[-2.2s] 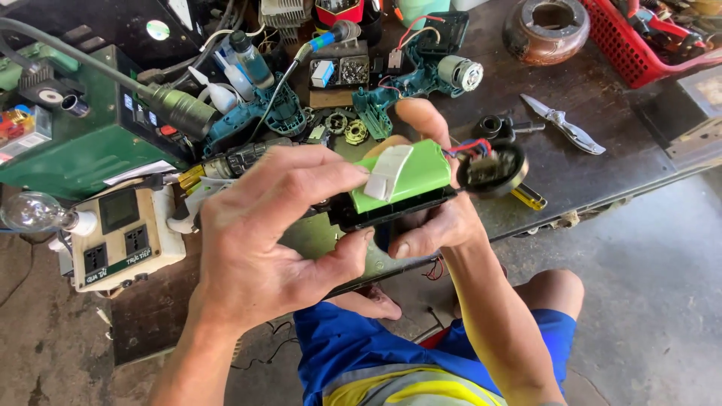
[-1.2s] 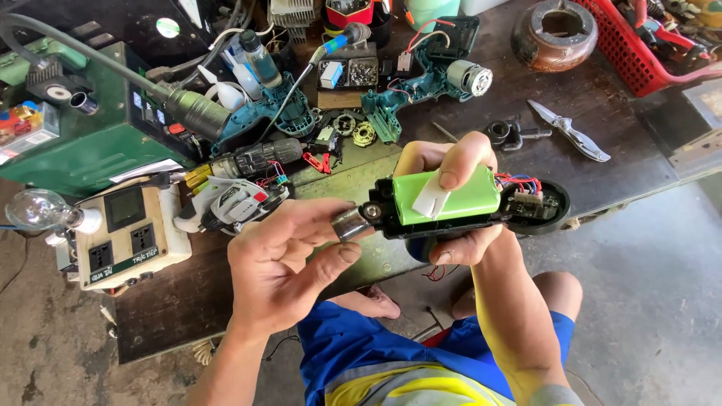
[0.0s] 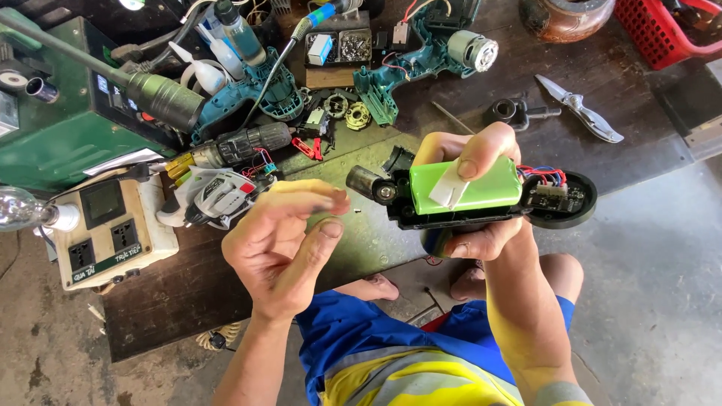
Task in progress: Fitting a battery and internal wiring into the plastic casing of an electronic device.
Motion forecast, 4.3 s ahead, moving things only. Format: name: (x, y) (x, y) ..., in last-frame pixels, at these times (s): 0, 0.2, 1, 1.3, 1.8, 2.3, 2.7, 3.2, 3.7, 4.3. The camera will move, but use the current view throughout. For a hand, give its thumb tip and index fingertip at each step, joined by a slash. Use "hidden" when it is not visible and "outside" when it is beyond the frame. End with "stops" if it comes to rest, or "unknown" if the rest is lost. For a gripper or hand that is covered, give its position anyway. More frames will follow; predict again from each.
black device body with green battery and wired end cap: (465, 194) (463, 194) (459, 201) (452, 203) (446, 203) (424, 200) (410, 208) (371, 218) (369, 228) (373, 237)
left hand: (333, 225)/(329, 207) (346, 215)/(338, 190) (361, 210)/(341, 190) (355, 213)/(336, 201) (349, 217)/(332, 205) (330, 213)/(314, 202) (322, 221)/(306, 208) (319, 254)/(286, 189) (349, 258)/(308, 197) (333, 281)/(285, 214)
right hand: (458, 254)/(468, 171) (457, 252)/(467, 171) (445, 257)/(460, 183) (441, 257)/(453, 184) (436, 254)/(447, 186) (421, 249)/(426, 178) (411, 260)/(411, 190) (373, 256)/(370, 209) (379, 260)/(363, 185) (395, 265)/(388, 169)

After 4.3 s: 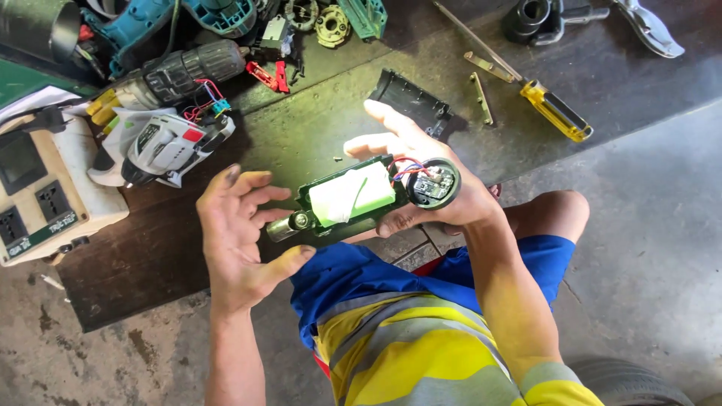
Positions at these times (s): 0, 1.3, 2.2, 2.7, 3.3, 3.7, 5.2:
left hand: (308, 252)/(238, 175) (448, 230)/(458, 214) (457, 196)/(485, 189) (506, 168)/(516, 158) (528, 318)/(527, 287) (237, 195)/(220, 158) (363, 215)/(320, 197)
right hand: (383, 234)/(372, 105) (487, 217)/(486, 209) (587, 123)/(615, 110) (540, 172)/(568, 142) (576, 125)/(581, 111) (436, 237)/(444, 231) (413, 178)/(460, 142)

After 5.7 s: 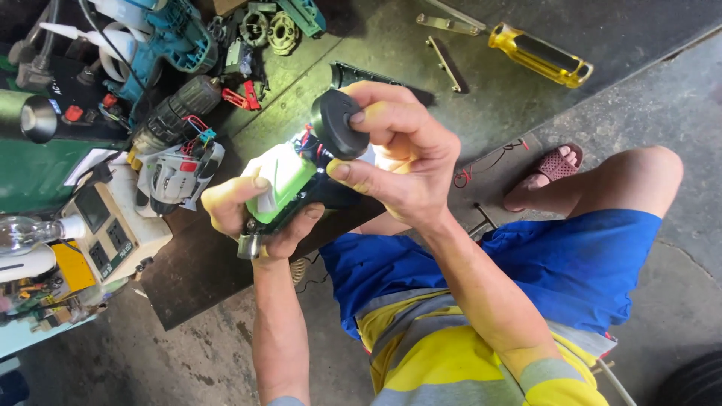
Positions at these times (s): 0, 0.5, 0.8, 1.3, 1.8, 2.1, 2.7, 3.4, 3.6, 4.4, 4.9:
black device body with green battery and wired end cap: (288, 186) (264, 184) (255, 186) (262, 188) (265, 186) (261, 194) (256, 214) (257, 210) (257, 210) (266, 186) (267, 193)
left hand: (312, 204)/(253, 188) (289, 215)/(231, 176) (287, 219)/(223, 179) (289, 219)/(228, 180) (292, 219)/(229, 179) (281, 227)/(220, 188) (268, 241)/(211, 215) (270, 236)/(213, 212) (267, 236)/(210, 211) (285, 211)/(230, 190) (287, 214)/(235, 197)
right hand: (335, 168)/(360, 122) (350, 153)/(372, 99) (357, 161)/(370, 100) (367, 160)/(376, 103) (372, 163)/(386, 108) (344, 186)/(361, 144) (339, 208)/(352, 183) (334, 200)/(342, 168) (330, 195)/(341, 167) (320, 177)/(348, 115) (320, 192)/(335, 127)

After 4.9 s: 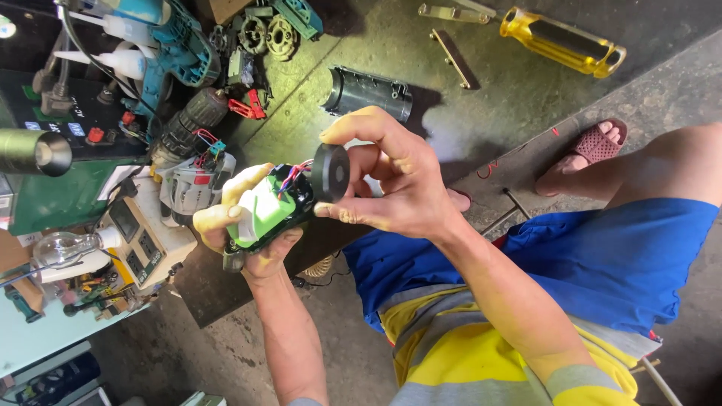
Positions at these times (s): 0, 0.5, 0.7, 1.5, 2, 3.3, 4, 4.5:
black device body with green battery and wired end cap: (269, 211) (268, 217) (283, 214) (273, 213) (274, 210) stops
left hand: (291, 230)/(238, 217) (284, 240)/(224, 180) (186, 246)/(178, 226) (275, 234)/(246, 200) (271, 238)/(240, 197) (271, 237)/(239, 195) (272, 240)/(240, 197) (269, 244)/(237, 201)
right hand: (320, 210)/(330, 144) (323, 223)/(330, 155) (314, 220)/(326, 150) (347, 196)/(323, 160) (348, 195)/(326, 162) (347, 188)/(327, 157) (349, 185)/(328, 152) (351, 183)/(324, 145)

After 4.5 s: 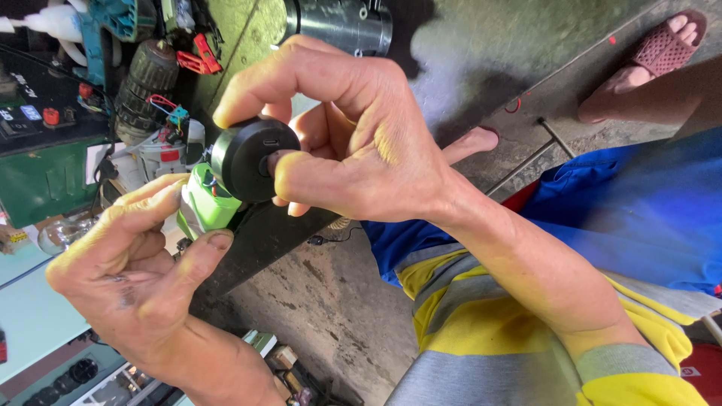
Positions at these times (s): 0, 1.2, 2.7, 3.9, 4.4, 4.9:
black device body with green battery and wired end cap: (214, 201) (187, 181) (205, 196) (211, 207) stops
left hand: (225, 237)/(173, 192) (172, 209)/(135, 182) (202, 221)/(157, 189) (215, 240)/(153, 189) (183, 300)/(224, 285) (205, 239)/(211, 229)
right hand: (286, 164)/(227, 119) (250, 131)/(224, 98) (260, 154)/(228, 126) (300, 219)/(277, 79) (421, 187)/(415, 188) (382, 103)/outside

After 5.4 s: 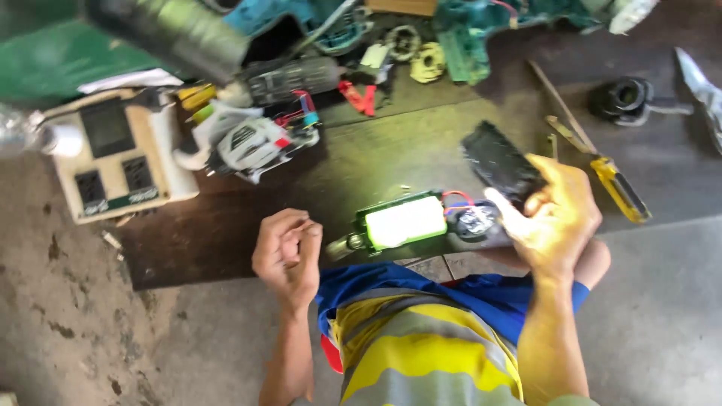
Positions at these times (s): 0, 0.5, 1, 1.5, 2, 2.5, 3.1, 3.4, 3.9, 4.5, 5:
black device body with green battery and wired end cap: (406, 222) (406, 222) (406, 222) (406, 222) (406, 222) (406, 222) (406, 222) (427, 219) (385, 217) (382, 192) (385, 209)
black curved plastic casing half: (502, 165) (559, 199) (475, 312) (468, 310) (458, 322) (434, 322) (370, 322) (388, 226) (364, 229) (362, 190) (320, 222)
left hand: (314, 225)/(308, 220) (306, 256)/(299, 247) (464, 340)/(451, 257) (463, 341)/(467, 283) (474, 341)/(473, 292) (460, 355)/(436, 302) (402, 346)/(395, 317) (419, 250)/(416, 196) (397, 252)/(394, 195) (398, 232)/(388, 179) (365, 256)/(342, 193)
right hand: (488, 186)/(529, 158) (536, 237)/(588, 198) (491, 337)/(502, 291) (471, 336)/(478, 286) (454, 345)/(455, 297) (461, 350)/(458, 293) (467, 364)/(459, 290) (447, 260)/(458, 240) (398, 233)/(425, 193) (396, 227)/(420, 186) (407, 229)/(415, 183)

